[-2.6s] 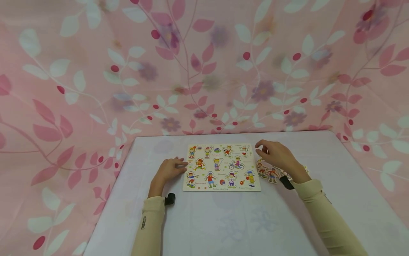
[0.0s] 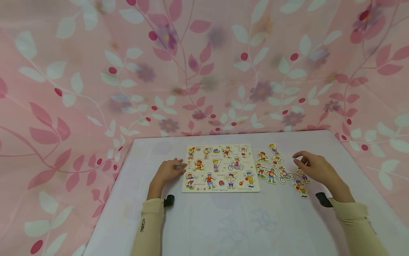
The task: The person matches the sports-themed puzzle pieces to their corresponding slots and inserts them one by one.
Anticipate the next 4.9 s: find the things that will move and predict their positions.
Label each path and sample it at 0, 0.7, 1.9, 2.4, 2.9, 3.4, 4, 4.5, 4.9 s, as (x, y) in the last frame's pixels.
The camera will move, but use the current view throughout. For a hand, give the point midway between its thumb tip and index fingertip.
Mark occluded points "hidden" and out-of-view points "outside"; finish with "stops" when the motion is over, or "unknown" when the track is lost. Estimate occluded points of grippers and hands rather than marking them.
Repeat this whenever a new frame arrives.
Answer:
small ball player puzzle piece: (277, 161) (277, 161) (277, 161) (271, 153) (256, 149) (247, 149) (244, 150) stops
right hand: (293, 161) (278, 161) (276, 161) (269, 155) (254, 151) (245, 151) (242, 152) (242, 152) (244, 147)

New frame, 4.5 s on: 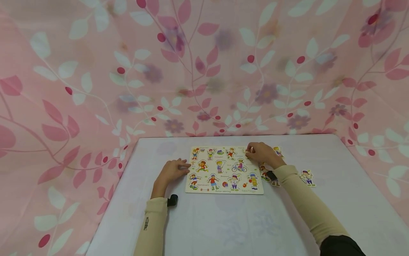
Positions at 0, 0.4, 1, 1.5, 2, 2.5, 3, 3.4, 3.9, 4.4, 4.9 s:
running child puzzle piece: (267, 159) (267, 159) (267, 159) (267, 159) (267, 159) (267, 159) (261, 154) (245, 154) (222, 157) (207, 162) (203, 166)
right hand: (246, 154) (248, 148) (255, 149) (264, 154) (266, 159) (268, 161) (261, 157) (244, 157) (221, 161) (208, 164) (202, 167)

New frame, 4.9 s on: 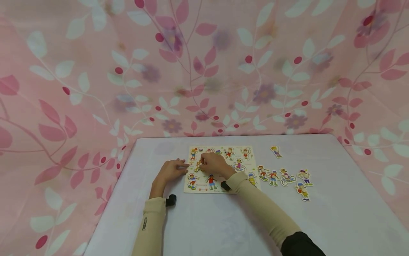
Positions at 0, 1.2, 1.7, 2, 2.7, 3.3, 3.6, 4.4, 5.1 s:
right hand: (200, 167) (199, 166) (202, 161) (207, 158) (226, 163) (247, 160) (257, 162) (273, 169) (288, 169)

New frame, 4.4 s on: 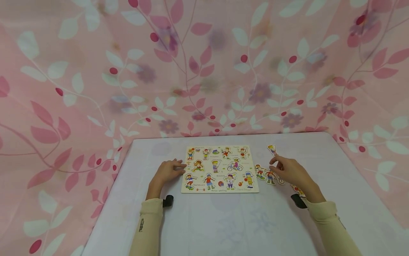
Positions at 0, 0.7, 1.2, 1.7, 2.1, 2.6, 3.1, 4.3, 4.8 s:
blond child in purple puzzle piece: (273, 150) (273, 150) (273, 150) (273, 150) (273, 150) (273, 150) (270, 149) (229, 158) (219, 161)
right hand: (270, 167) (285, 167) (287, 164) (278, 153) (273, 151) (273, 151) (268, 151) (229, 160) (217, 163)

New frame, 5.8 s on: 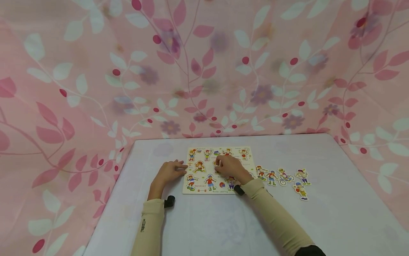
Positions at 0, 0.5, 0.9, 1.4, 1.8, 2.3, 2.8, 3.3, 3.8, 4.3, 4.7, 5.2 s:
cyclist puzzle piece: (285, 177) (285, 177) (285, 177) (285, 177) (285, 177) (285, 177) (285, 177) (286, 176) (285, 176) (285, 175) (280, 172) (259, 166)
right hand: (215, 168) (220, 159) (225, 159) (236, 161) (249, 163) (268, 167) (281, 175) (285, 181) (284, 181) (285, 179) (280, 175) (259, 168)

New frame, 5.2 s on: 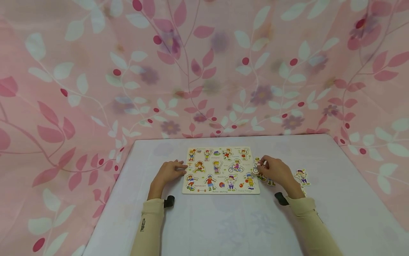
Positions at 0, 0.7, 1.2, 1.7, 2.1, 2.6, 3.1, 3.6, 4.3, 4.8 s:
cyclist puzzle piece: (259, 166) (237, 166) stops
right hand: (258, 168) (238, 166) (236, 168) (236, 168) (238, 163) (247, 162) (257, 166) (261, 173) (263, 170) (266, 170)

